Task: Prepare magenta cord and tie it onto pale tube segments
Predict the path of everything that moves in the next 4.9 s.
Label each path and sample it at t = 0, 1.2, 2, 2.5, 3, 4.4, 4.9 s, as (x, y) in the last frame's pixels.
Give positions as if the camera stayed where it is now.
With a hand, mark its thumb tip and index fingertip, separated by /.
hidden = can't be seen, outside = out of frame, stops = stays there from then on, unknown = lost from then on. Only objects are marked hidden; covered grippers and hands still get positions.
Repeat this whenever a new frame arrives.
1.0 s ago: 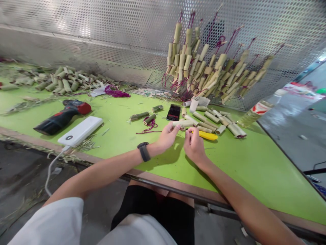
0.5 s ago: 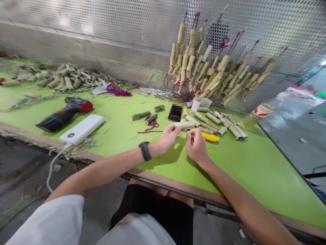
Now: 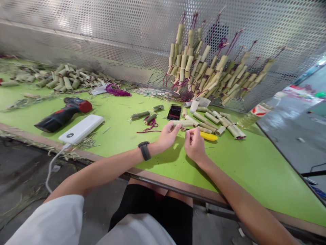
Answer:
magenta cord: (152, 132) (152, 132) (153, 131) (154, 131) (185, 129) (175, 132) (176, 140)
pale tube segment: (183, 124) (183, 124) (183, 128) (181, 126) (181, 125) (188, 129) (186, 132)
left hand: (182, 124)/(182, 126) (185, 125)/(183, 127) (187, 130)/(179, 136) (185, 127)/(181, 133) (181, 126)/(183, 129) (180, 127)/(184, 127) (186, 131)/(179, 137)
right hand: (185, 131)/(188, 136) (186, 131)/(189, 133) (186, 131)/(186, 133) (184, 133)/(184, 127) (188, 131)/(190, 135) (185, 133)/(186, 121) (181, 136)/(180, 140)

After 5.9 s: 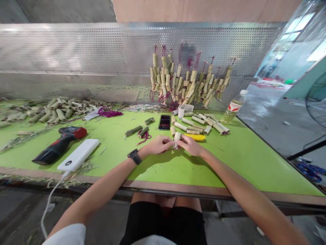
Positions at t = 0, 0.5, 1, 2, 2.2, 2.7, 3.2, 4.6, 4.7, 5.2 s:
magenta cord: (172, 147) (167, 151) (171, 146) (164, 149) (160, 154) (156, 156) (167, 148) (178, 149) (179, 147) (178, 144)
pale tube segment: (177, 140) (177, 139) (183, 130) (174, 140) (172, 141) (168, 145) (172, 145) stops
left hand: (176, 143)/(171, 149) (175, 141)/(174, 147) (173, 135)/(171, 143) (174, 134)/(174, 135) (176, 137)/(175, 139) (171, 137)/(167, 136) (173, 151)/(169, 147) (171, 141)/(169, 146) (170, 138)/(167, 145) (161, 148)/(161, 151)
right hand: (174, 142)/(174, 143) (176, 140)/(172, 139) (182, 130)/(180, 130) (173, 139)/(170, 137) (172, 140)/(170, 140) (174, 149)/(181, 154) (180, 149)/(181, 147) (176, 143)/(177, 147) (177, 140)/(179, 145) (179, 141)/(191, 147)

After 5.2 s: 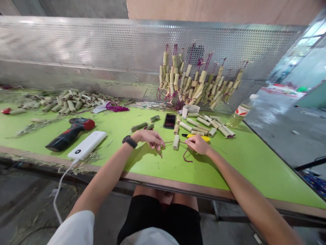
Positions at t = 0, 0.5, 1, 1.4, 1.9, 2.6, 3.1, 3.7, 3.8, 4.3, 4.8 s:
magenta cord: (181, 143) (174, 151) (178, 152) (177, 140) (178, 141) (191, 153) (191, 153) (191, 153) (191, 153) (194, 158) (187, 141)
pale tube segment: (176, 142) (176, 142) (175, 142) (168, 137) (168, 137) hidden hidden (167, 137) (165, 134) stops
pale tube segment: (212, 132) (212, 132) (212, 132) (212, 132) (212, 132) (212, 132) (212, 130) (213, 128) (212, 129) (209, 129) (205, 130)
left hand: (165, 146)/(164, 148) (165, 147)/(160, 153) (176, 149)/(179, 136) (170, 142)/(172, 132) (170, 142)/(172, 132) (176, 145)/(178, 143) (169, 136)/(172, 137) (163, 139)/(170, 139) (165, 144)/(173, 142) (176, 156)/(175, 156) (176, 138)/(176, 141)
right hand: (183, 140)/(194, 147) (178, 144)/(187, 150) (177, 148)/(180, 152) (184, 145)/(189, 151) (187, 146)/(197, 151) (198, 133)/(196, 133) (208, 131)/(205, 126) (212, 127)/(207, 128) (220, 125)/(211, 126) (203, 129)/(203, 131) (204, 131)/(207, 135)

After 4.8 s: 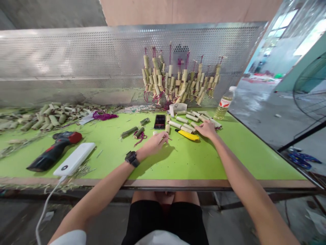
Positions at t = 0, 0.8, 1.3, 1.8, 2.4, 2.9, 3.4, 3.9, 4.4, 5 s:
magenta cord: (168, 139) (136, 142) (122, 146) (149, 139) (150, 136) (153, 136) (150, 135) (151, 139) (154, 138) (150, 128)
pale tube segment: (195, 126) (186, 122) (174, 131) (173, 133) (169, 131) (170, 135) (172, 133) (173, 131) (172, 131) (174, 129)
left hand: (167, 137)/(167, 141) (164, 130)/(166, 134) (170, 136)/(164, 143) (170, 137)/(169, 144) (164, 135)/(161, 140) (163, 136)/(166, 136) (166, 135)/(165, 138) (167, 136)/(170, 135) (167, 131)/(167, 134) (161, 126)/(162, 127)
right hand: (195, 126)/(198, 130) (187, 121)/(188, 127) (177, 127)/(178, 132) (177, 127)/(173, 129) (173, 133)/(174, 134) (170, 138)/(170, 142) (170, 135)/(170, 138) (173, 132)/(171, 136) (171, 133)/(170, 139) (175, 128)/(173, 132)

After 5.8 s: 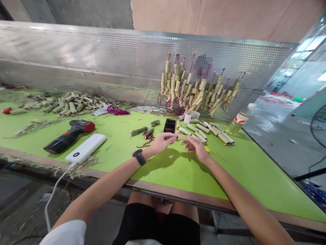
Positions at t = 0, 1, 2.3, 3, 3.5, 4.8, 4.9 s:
magenta cord: (175, 137) (175, 140) (173, 144) (172, 142) (172, 142) (170, 142) (170, 142)
left hand: (179, 139)/(178, 139) (181, 144)/(181, 146) (179, 141)/(181, 143) (179, 141)/(177, 144) (179, 141)/(176, 141) (179, 144)/(179, 140) (179, 144)/(180, 141)
right hand: (187, 137)/(183, 142) (186, 138)/(181, 141) (183, 140)/(182, 145) (183, 140)/(181, 146) (183, 140)/(181, 146) (179, 144)/(178, 144) (179, 144)/(178, 145)

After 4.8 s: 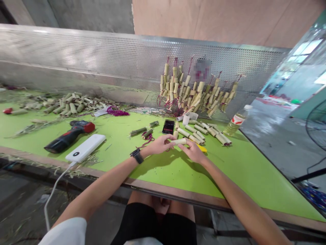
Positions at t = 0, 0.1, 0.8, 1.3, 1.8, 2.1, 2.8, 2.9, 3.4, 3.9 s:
magenta cord: (168, 142) (168, 142) (173, 141) (182, 141) (182, 144) (182, 144) (183, 141) (183, 141) (182, 147) (184, 144)
pale tube segment: (178, 142) (178, 142) (181, 140) (177, 140) (176, 143) (175, 141) (173, 144) stops
left hand: (177, 144)/(177, 141) (177, 144)/(178, 141) (175, 143)/(179, 139) (171, 143)/(175, 139) (170, 144)/(173, 142) (171, 142)/(173, 139) (163, 152)/(173, 142) (162, 150)/(172, 141) (162, 146)/(170, 143) (166, 147)/(172, 138)
right hand: (177, 144)/(176, 145) (177, 144)/(176, 145) (177, 142)/(180, 143) (181, 143)/(181, 146) (180, 144)/(181, 145) (178, 145)/(179, 141) (187, 137)/(188, 137) (187, 137)/(189, 136) (183, 143)/(184, 142) (185, 138)/(188, 138)

